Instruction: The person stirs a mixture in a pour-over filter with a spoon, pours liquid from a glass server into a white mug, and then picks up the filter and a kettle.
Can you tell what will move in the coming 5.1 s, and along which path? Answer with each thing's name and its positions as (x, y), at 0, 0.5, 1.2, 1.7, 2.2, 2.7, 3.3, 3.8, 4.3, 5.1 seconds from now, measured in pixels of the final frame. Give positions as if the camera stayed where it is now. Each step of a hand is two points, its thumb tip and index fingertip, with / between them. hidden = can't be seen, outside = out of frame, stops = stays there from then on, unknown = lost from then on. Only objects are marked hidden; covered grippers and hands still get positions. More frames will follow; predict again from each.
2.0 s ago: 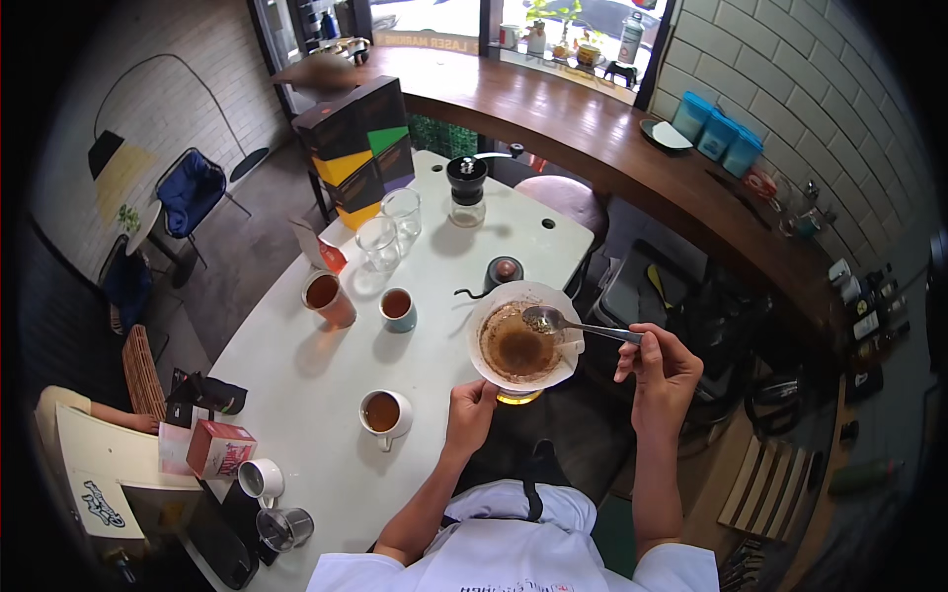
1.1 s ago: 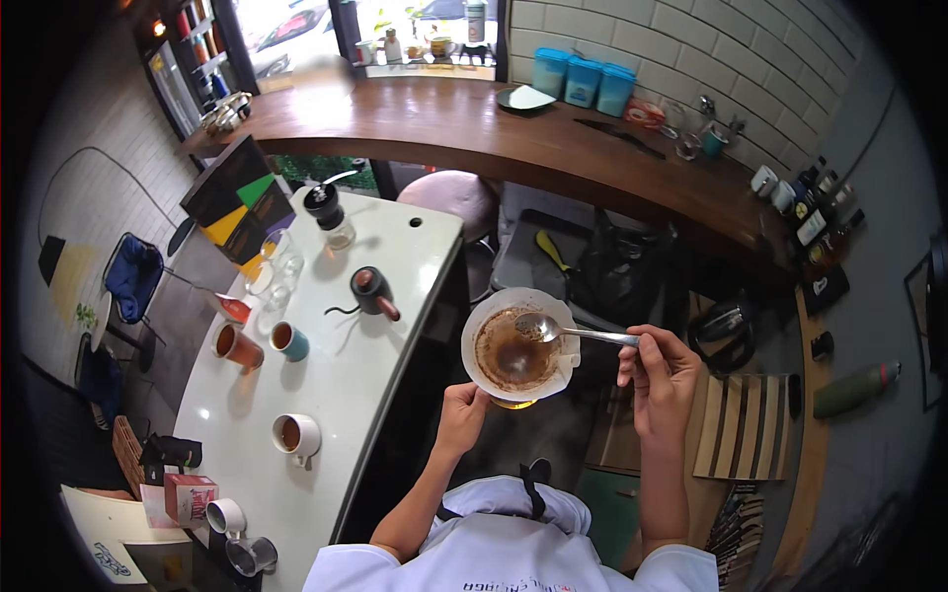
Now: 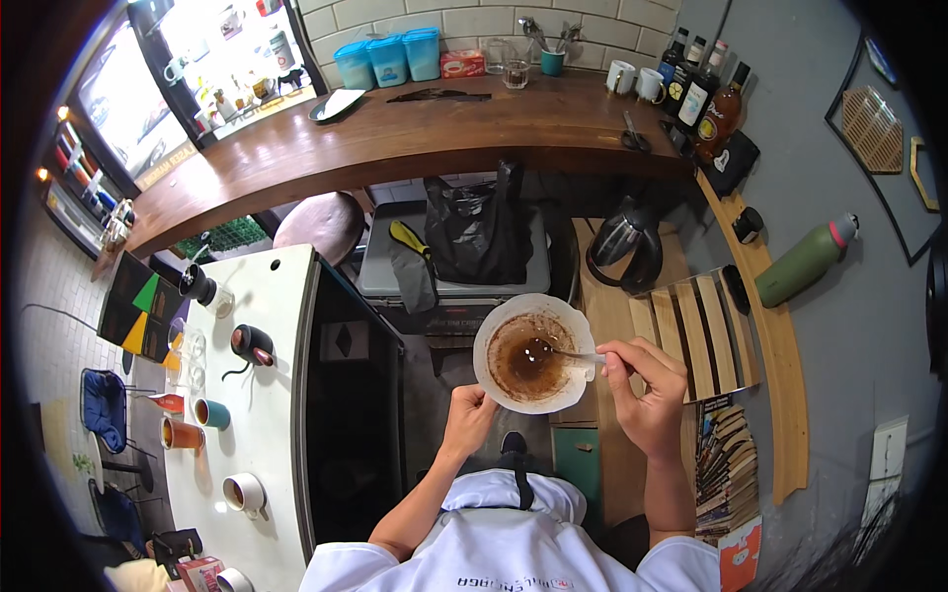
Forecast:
pour-over dripper with paper filter on a glass server: (532, 354) (520, 351) (526, 351) (538, 352) (549, 353) (549, 352) (551, 351) (547, 352) (538, 353) (536, 350)
metal spoon: (569, 354) (554, 357) (562, 353) (580, 358) (597, 359) (598, 356) (596, 363) (596, 360) (585, 363) (582, 360)
left hand: (498, 381)/(501, 404) (487, 384)/(490, 405) (496, 386)/(501, 407) (507, 387)/(511, 407) (515, 387)/(519, 407) (517, 386)/(518, 410) (519, 385)/(521, 410) (515, 387)/(516, 413) (508, 385)/(512, 413) (504, 384)/(505, 410)
right hand: (612, 358)/(605, 349) (591, 355)/(584, 349) (595, 348)/(590, 341) (612, 352)/(605, 347) (627, 351)/(620, 346) (629, 352)/(620, 346) (628, 353)/(621, 348) (619, 358)/(611, 348) (610, 362)/(604, 353) (609, 353)/(603, 349)

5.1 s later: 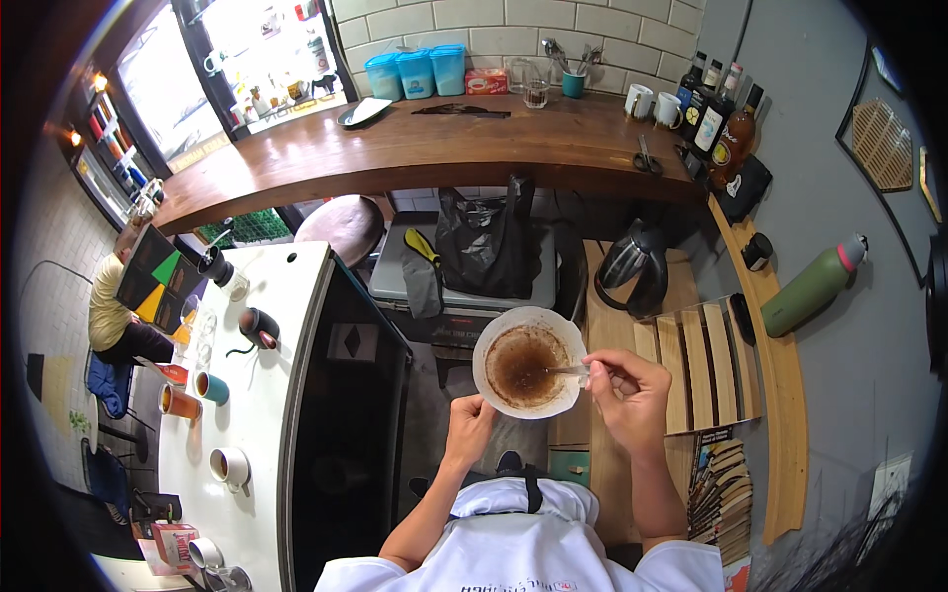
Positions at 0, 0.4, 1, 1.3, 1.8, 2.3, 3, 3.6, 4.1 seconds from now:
right hand: (593, 365)/(588, 361) (610, 359)/(600, 356) (602, 379)/(596, 373) (620, 368)/(611, 360) (613, 374)/(606, 367) (609, 374)/(601, 365) (613, 371)/(605, 361) (608, 369)/(601, 361) (607, 365)/(600, 357)

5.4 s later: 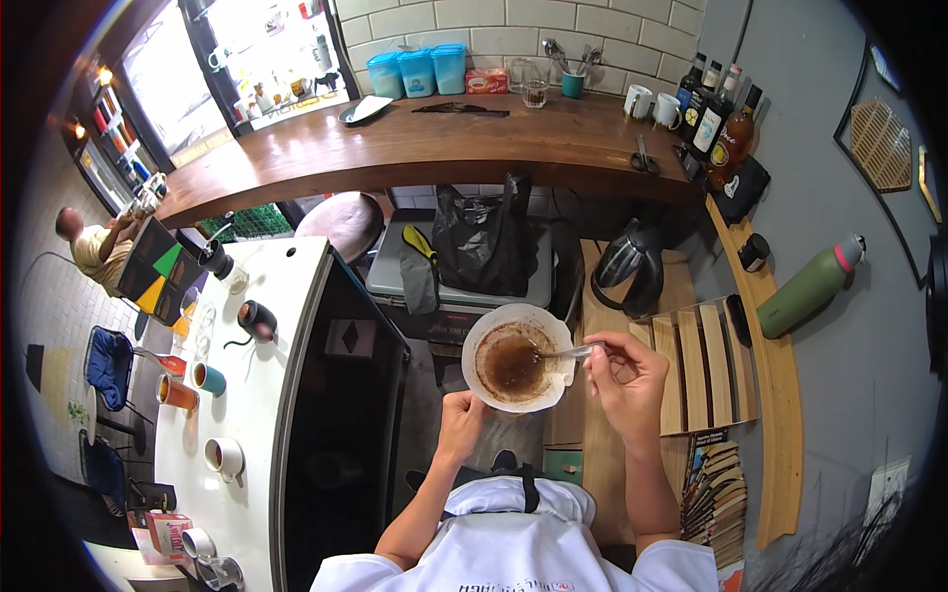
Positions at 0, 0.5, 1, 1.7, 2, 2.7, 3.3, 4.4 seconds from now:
pour-over dripper with paper filter on a glass server: (517, 358) (517, 350) (532, 345) (552, 323) (557, 322) (532, 349) (447, 374) (444, 520)
metal spoon: (563, 354) (563, 355) (575, 354) (595, 319) (597, 325) (571, 350) (473, 372) (431, 591)
left hand: (483, 386)/(487, 413) (481, 375)/(490, 404) (494, 368)/(508, 391) (514, 348)/(520, 372) (519, 347)/(523, 375) (499, 372)/(505, 398) (422, 406)/(436, 430) (405, 535)/(415, 549)
right hand: (593, 352)/(586, 342) (585, 355)/(579, 344) (603, 356)/(597, 345) (623, 312)/(621, 304) (623, 319)/(619, 312) (594, 347)/(592, 335) (504, 361)/(501, 356) outside/(454, 586)

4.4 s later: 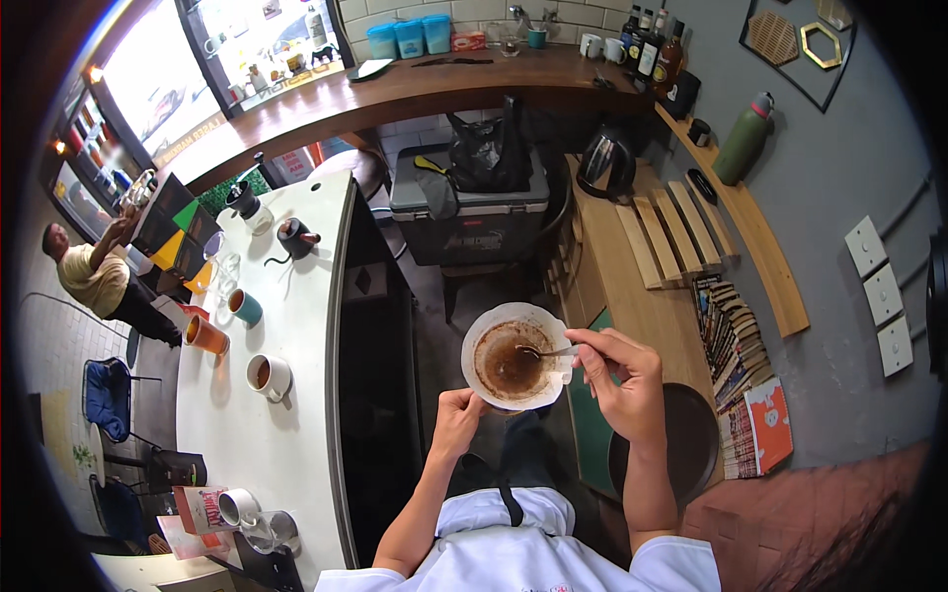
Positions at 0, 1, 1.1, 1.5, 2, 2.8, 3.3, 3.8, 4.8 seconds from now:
pour-over dripper with paper filter on a glass server: (517, 357) (544, 351) (544, 350) (540, 346) (532, 342) (526, 341) (527, 345) (532, 346) (537, 345)
metal spoon: (552, 354) (580, 357) (581, 354) (579, 352) (568, 350) (563, 349) (559, 348) (570, 353) (577, 356)
left hand: (483, 385)/(493, 406) (505, 376)/(504, 401) (506, 374)/(505, 400) (503, 371)/(505, 396) (495, 370)/(497, 397) (487, 369)/(487, 398) (488, 370)/(487, 399) (493, 374)/(492, 402) (498, 372)/(500, 401)
right hand: (584, 348)/(573, 334) (611, 348)/(602, 343) (610, 346)/(602, 343) (609, 347)/(601, 340) (598, 341)/(589, 336) (593, 341)/(585, 337) (588, 342)/(581, 338) (605, 342)/(596, 339) (613, 347)/(602, 345)

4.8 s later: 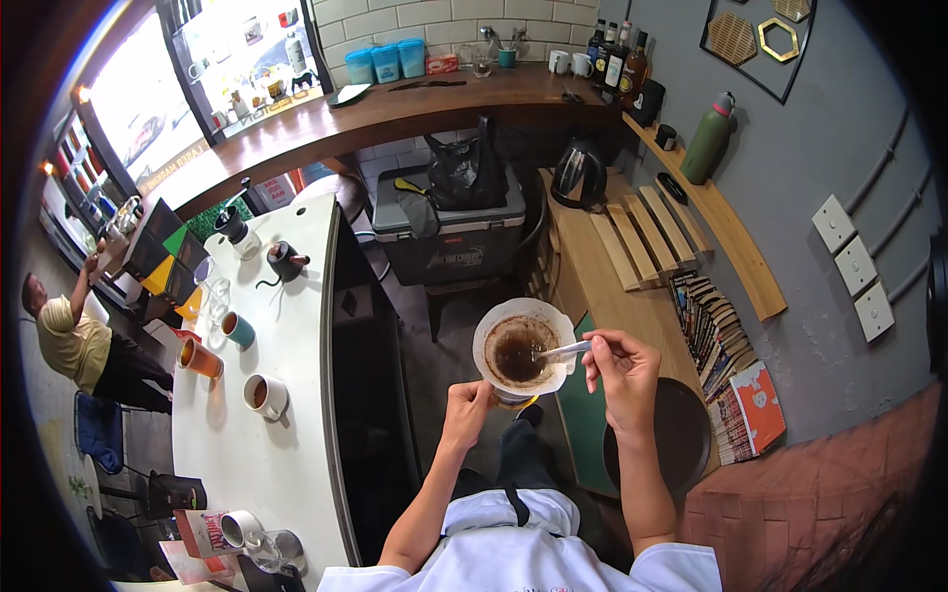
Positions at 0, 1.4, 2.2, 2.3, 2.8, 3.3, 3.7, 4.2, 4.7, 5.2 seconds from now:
pour-over dripper with paper filter on a glass server: (523, 349) (506, 311) (551, 219) (555, 220) (569, 225) (575, 225) (571, 226) (570, 227) (563, 226) (559, 222)
metal spoon: (561, 351) (540, 291) (588, 187) (590, 186) (604, 192) (605, 192) (606, 181) (600, 195) (594, 192) (589, 192)
left hand: (488, 378)/(492, 405) (474, 336)/(478, 361) (527, 237)/(531, 259) (531, 239)/(534, 259) (544, 241)/(546, 260) (547, 241)/(546, 259) (545, 243)/(544, 263) (542, 244)/(539, 263) (536, 244)/(536, 263) (533, 240)/(535, 259)
right hand: (594, 339)/(585, 339) (570, 289)/(565, 281) (604, 186)/(601, 182) (608, 184)/(604, 182) (618, 190)/(614, 189) (630, 185)/(624, 189) (630, 181)/(624, 179) (618, 191)/(611, 191) (612, 191)/(606, 189) (606, 189)/(601, 187)

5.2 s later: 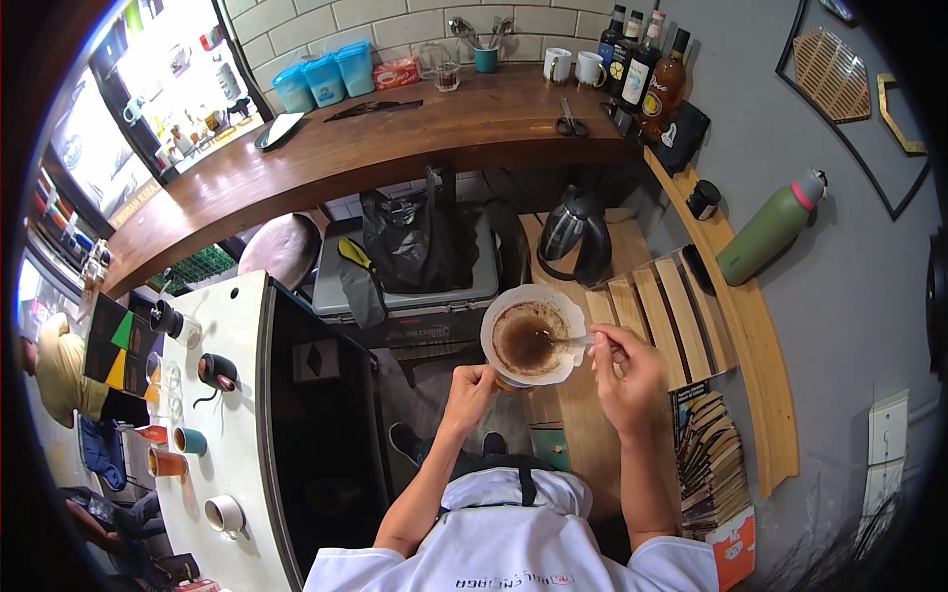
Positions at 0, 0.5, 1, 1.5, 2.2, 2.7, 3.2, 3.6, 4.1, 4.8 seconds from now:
pour-over dripper with paper filter on a glass server: (533, 336) (525, 316) (518, 288) (575, 339) (600, 381) stops
metal spoon: (569, 340) (558, 310) (549, 287) (607, 337) (622, 382) (620, 377) (620, 376) (619, 382) (620, 380) (619, 372)
left hand: (494, 364)/(494, 391) (489, 341)/(489, 374) (484, 316)/(483, 354) (540, 355)/(525, 384) (568, 390)/(552, 402) (568, 387)/(564, 397) (568, 387)/(564, 393) (567, 388)/(563, 394) (569, 386)/(559, 396) (562, 386)/(551, 398)
right hand: (597, 339)/(591, 331) (586, 297)/(582, 293) (577, 273)/(575, 266) (624, 334)/(621, 330) (636, 382)/(633, 380) (634, 379)/(632, 377) (635, 376)/(634, 376) (631, 383)/(632, 380) (634, 381)/(631, 380) (636, 369)/(636, 367)

